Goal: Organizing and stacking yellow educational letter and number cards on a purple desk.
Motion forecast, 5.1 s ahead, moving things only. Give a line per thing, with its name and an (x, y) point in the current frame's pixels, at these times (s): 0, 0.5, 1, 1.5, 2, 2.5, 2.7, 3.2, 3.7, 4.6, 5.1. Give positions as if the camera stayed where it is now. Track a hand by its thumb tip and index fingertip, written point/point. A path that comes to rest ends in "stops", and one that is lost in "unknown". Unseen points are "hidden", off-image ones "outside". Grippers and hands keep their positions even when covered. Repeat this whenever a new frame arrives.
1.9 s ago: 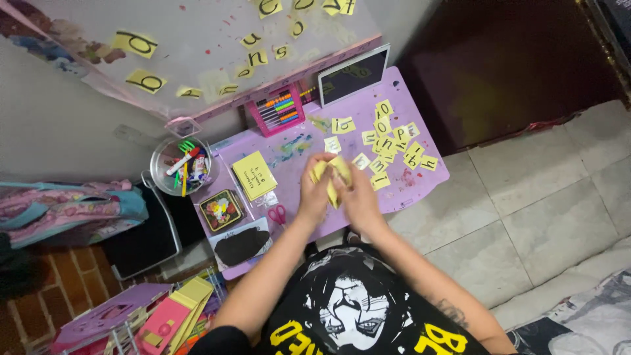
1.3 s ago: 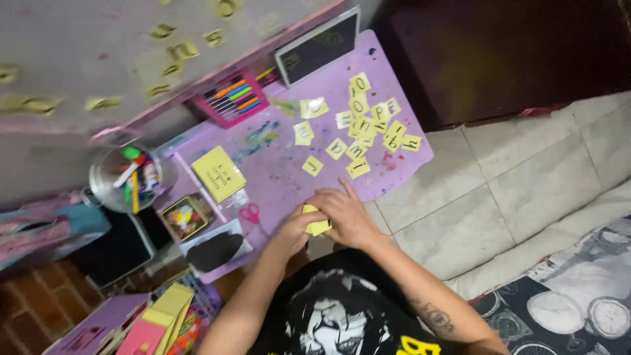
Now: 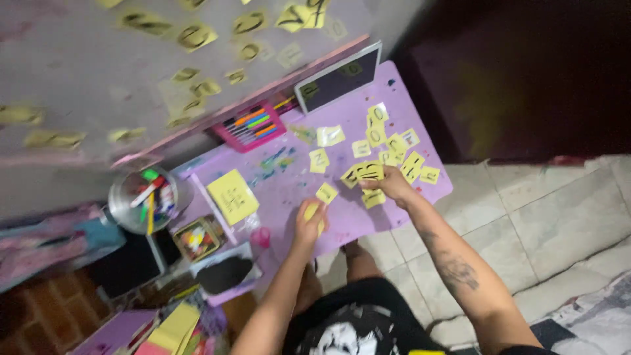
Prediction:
stack of yellow letter cards: (314, 216) (297, 248) (286, 266) (297, 268) (310, 277) (314, 285) (314, 259) (315, 238) (325, 234) (314, 238) (297, 231)
small bunch of yellow letter cards: (368, 174) (346, 217) (356, 238) (345, 238) (338, 262) hidden hidden hidden hidden hidden hidden
yellow card with letter o: (376, 136) (376, 136) (376, 136) (376, 136) (376, 136) (376, 136) (376, 136) (376, 149) (366, 156) hidden hidden
yellow card with letter b: (330, 135) (330, 135) (330, 135) (330, 135) (330, 135) (330, 135) (330, 135) (330, 135) (330, 135) (325, 150) (327, 189)
left hand: (323, 207)/(321, 204) (317, 239)/(316, 237) (294, 252)/(299, 234) (313, 261)/(312, 244) (319, 264)/(327, 249) (332, 279)/(337, 256) (328, 253)/(332, 237) (327, 232)/(325, 225) (339, 230)/(338, 225) (321, 231)/(320, 223) (301, 220)/(299, 217)
right hand: (362, 186)/(362, 178) (343, 238)/(342, 229) (352, 262)/(359, 242) (360, 254)/(351, 241) (329, 291)/(331, 268) (326, 293)/(321, 277) (328, 254)/(341, 224) (362, 149)/(386, 140) (356, 152)/(365, 152) (326, 150)/(326, 132) (328, 190)/(324, 186)

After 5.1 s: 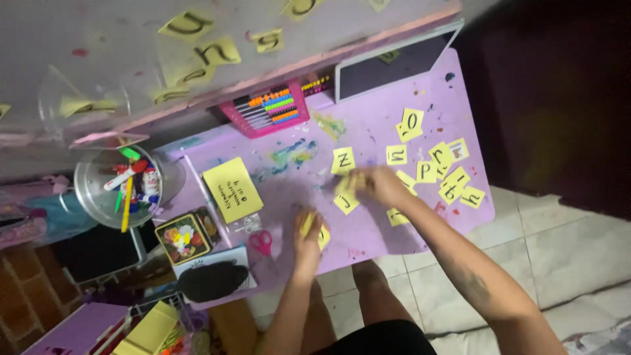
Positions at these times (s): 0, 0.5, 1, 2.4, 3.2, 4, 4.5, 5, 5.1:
stack of yellow letter cards: (314, 230) (329, 237) (320, 244) (330, 237) (336, 244) (343, 244) (362, 230) (349, 239) (348, 239)
yellow card with letter b: (350, 183) (346, 223) hidden hidden hidden hidden hidden hidden hidden
yellow card with letter z: (343, 160) (343, 160) (360, 151) (346, 225) hidden hidden hidden hidden hidden
left hand: (320, 218)/(317, 213) (333, 227)/(335, 217) (329, 236)/(326, 229) (337, 229)/(330, 224) (345, 241)/(341, 230) (354, 241)/(349, 232) (372, 224)/(369, 217) (358, 233)/(356, 224) (355, 233)/(355, 224)
right hand: (356, 189)/(351, 183) (350, 217)/(348, 220) (356, 153)/(380, 147) (352, 233)/(354, 224) (406, 198)/(410, 183) (405, 200)/(403, 190) (376, 223)/(375, 231) (413, 173)/(436, 172) (413, 171)/(433, 169)

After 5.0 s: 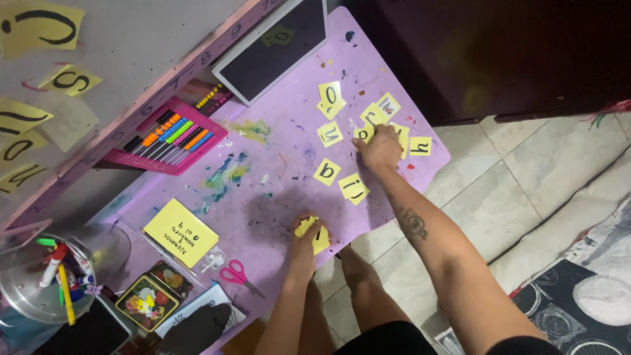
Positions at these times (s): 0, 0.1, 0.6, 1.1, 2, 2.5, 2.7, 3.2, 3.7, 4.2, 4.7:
stack of yellow letter cards: (313, 234) (312, 233) (310, 240) (227, 219) (294, 229) (299, 226) (302, 230) (308, 203) (297, 211) (298, 205) (306, 204)
yellow cards with letters p and r: (369, 126) (369, 126) (367, 125) (345, 146) hidden hidden hidden hidden hidden hidden hidden
yellow card with letter o: (330, 99) (330, 99) (330, 99) (330, 99) (330, 99) (330, 99) (330, 99) (330, 99) (322, 84) (302, 198) hidden
left hand: (319, 224)/(314, 216) (317, 226)/(314, 216) (313, 231)/(309, 224) (216, 205)/(217, 199) (299, 214)/(295, 202) (313, 224)/(317, 224) (304, 217)/(306, 211) (308, 190)/(305, 185) (301, 201)/(295, 196) (294, 196)/(292, 191) (309, 201)/(299, 187)
right hand: (354, 142)/(376, 132) (355, 140)/(374, 131) (361, 137)/(381, 121) (342, 150)/(343, 142) (302, 250)/(285, 194) (349, 169)/(358, 126) (372, 119)/(398, 94) (346, 172)/(338, 163) (320, 99)/(343, 84) (319, 193)/(316, 194) (318, 210)/(320, 200)

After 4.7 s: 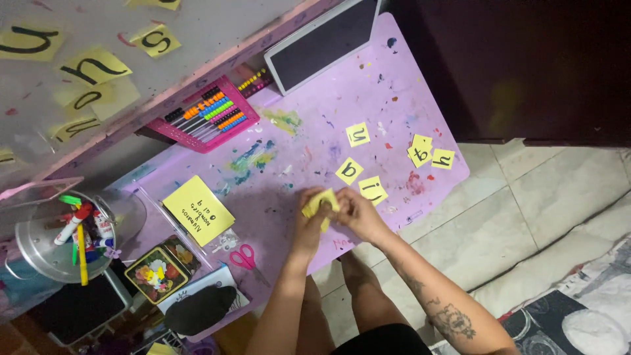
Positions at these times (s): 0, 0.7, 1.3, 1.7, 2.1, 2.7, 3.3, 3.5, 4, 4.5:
stack of yellow letter cards: (320, 207) (299, 208) (319, 207) (308, 200) (322, 207) (321, 206) (347, 217) (341, 216) (350, 216) (357, 196)
yellow card with letter i: (373, 190) (373, 190) (373, 190) (373, 190) (373, 190) (383, 191) (372, 216) hidden hidden hidden
yellow card with letter q: (420, 151) (420, 151) (420, 151) (420, 151) (420, 151) (420, 151) (420, 151) (420, 151) (423, 159) (396, 202)
left hand: (324, 205)/(316, 189) (306, 203)/(299, 193) (335, 220)/(331, 201) (318, 194)/(317, 184) (331, 203)/(326, 192) (334, 202)/(331, 193) (360, 220)/(359, 207) (349, 219)/(347, 201) (360, 224)/(361, 200) (363, 192)/(353, 174)
right hand: (331, 215)/(334, 205) (346, 137)/(365, 131) (327, 211)/(330, 199) (349, 182)/(368, 165) (336, 205)/(338, 197) (370, 199)/(392, 190) (358, 222)/(353, 209) (396, 184)/(409, 162) (406, 169)/(422, 150) (370, 204)/(372, 194)

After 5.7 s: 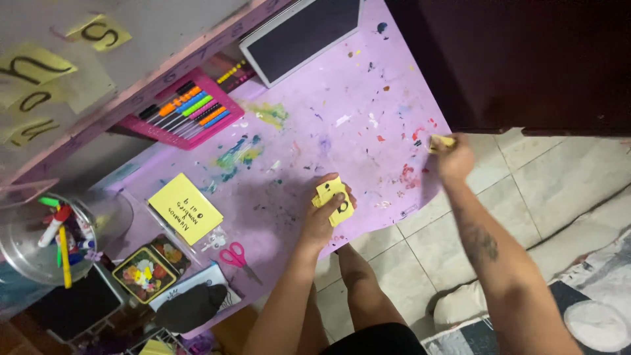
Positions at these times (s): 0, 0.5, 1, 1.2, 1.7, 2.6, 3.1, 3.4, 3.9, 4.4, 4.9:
stack of yellow letter cards: (333, 199) (297, 210) (229, 252) (214, 258) (200, 245) (230, 255) (229, 260) (231, 256) (224, 260) (239, 258) (144, 252)
yellow card with letter h: (441, 143) (299, 208) hidden hidden hidden hidden hidden hidden hidden hidden hidden
yellow envelope labeled Números: (186, 209) (186, 209) (186, 209) (186, 209) (186, 209) (218, 159) (216, 170) (216, 170) (216, 170) hidden hidden
yellow envelope labeled Letras: hidden hidden hidden hidden hidden hidden (134, 225) (134, 225) (155, 218) (158, 218) (101, 338)
left hand: (342, 197)/(336, 177) (316, 216)/(291, 197) (247, 239)/(228, 212) (236, 247)/(220, 216) (204, 247)/(204, 245) (235, 259)/(230, 254) (231, 262)/(229, 253) (234, 260)/(232, 252) (229, 263)/(224, 255) (244, 260)/(242, 256) (148, 260)/(144, 244)
right hand: (432, 149)/(448, 147) (322, 200)/(308, 197) (231, 268)/(195, 234) (207, 276)/(182, 255) (213, 219)/(172, 214) (193, 190)/(177, 193) (182, 213)/(181, 211) (198, 186)/(191, 186) (183, 179)/(171, 177) (192, 175)/(182, 171) (187, 249)/(179, 243)

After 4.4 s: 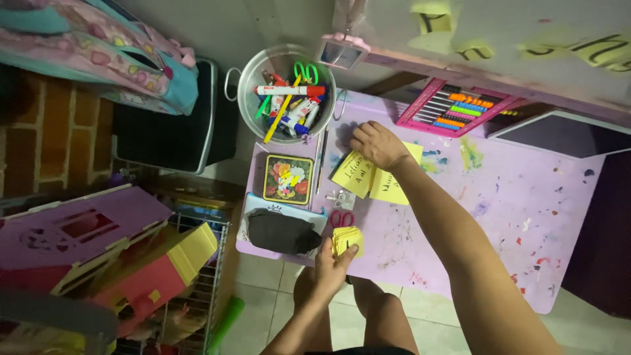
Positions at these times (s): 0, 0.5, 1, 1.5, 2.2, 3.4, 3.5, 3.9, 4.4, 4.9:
stack of yellow letter cards: (347, 242) (359, 193) (389, 322) outside outside hidden hidden hidden hidden hidden
yellow envelope labeled Letras: (355, 172) (390, 248) outside outside outside (423, 354) (434, 322) (489, 232) (521, 178) (518, 163)
yellow envelope labeled A al Z: (396, 177) (396, 177) (396, 177) (396, 177) (396, 177) (396, 177) (396, 177) (351, 171) (500, 162) (535, 153)
left hand: (356, 247)/(347, 241) (365, 203)/(357, 186) (389, 336)/(389, 297) outside/(382, 348) outside (379, 297)/(376, 271) (355, 223)/(337, 200) (347, 180)/(306, 171) (443, 161)/(447, 158) (459, 167)/(468, 157)
right hand: (363, 152)/(356, 145) (400, 217)/(391, 207) outside outside outside (403, 340)/(416, 322) (415, 315)/(428, 302) (478, 241)/(477, 227) (498, 186)/(498, 170) (476, 171)/(514, 157)

